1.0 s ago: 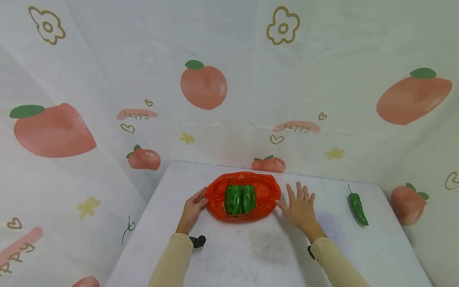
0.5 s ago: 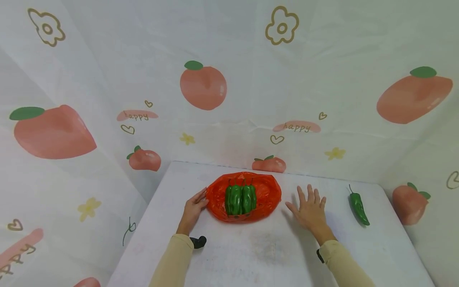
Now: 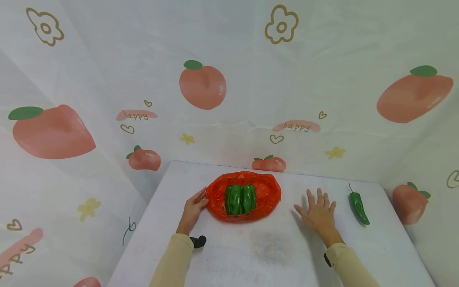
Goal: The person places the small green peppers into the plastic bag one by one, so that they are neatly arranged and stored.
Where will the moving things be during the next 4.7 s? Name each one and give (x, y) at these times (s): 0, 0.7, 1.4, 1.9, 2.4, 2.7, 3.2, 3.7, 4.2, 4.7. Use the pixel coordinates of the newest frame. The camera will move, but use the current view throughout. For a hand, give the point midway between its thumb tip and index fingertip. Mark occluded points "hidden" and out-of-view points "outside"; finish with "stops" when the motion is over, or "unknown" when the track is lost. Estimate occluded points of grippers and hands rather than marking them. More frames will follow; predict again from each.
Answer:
right hand: (301, 200) (317, 200) (331, 200) (345, 202) (355, 204) (359, 203) (361, 204) (361, 208) (359, 209) (357, 204)

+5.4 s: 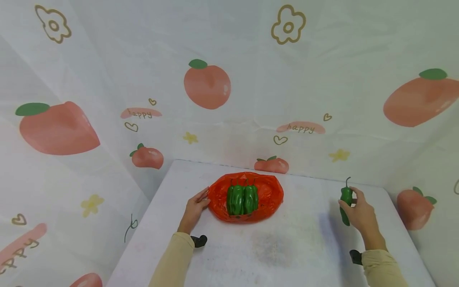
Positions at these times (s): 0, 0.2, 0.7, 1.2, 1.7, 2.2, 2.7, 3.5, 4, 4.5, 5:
small green pepper: (346, 204) (343, 204) (332, 203) (318, 200) (303, 198) (288, 195) (275, 193) (256, 193) (247, 194) (244, 198) (243, 197)
right hand: (348, 196) (343, 195) (334, 193) (320, 190) (305, 187) (290, 185) (276, 182) (257, 183) (248, 182) (245, 188) (245, 188)

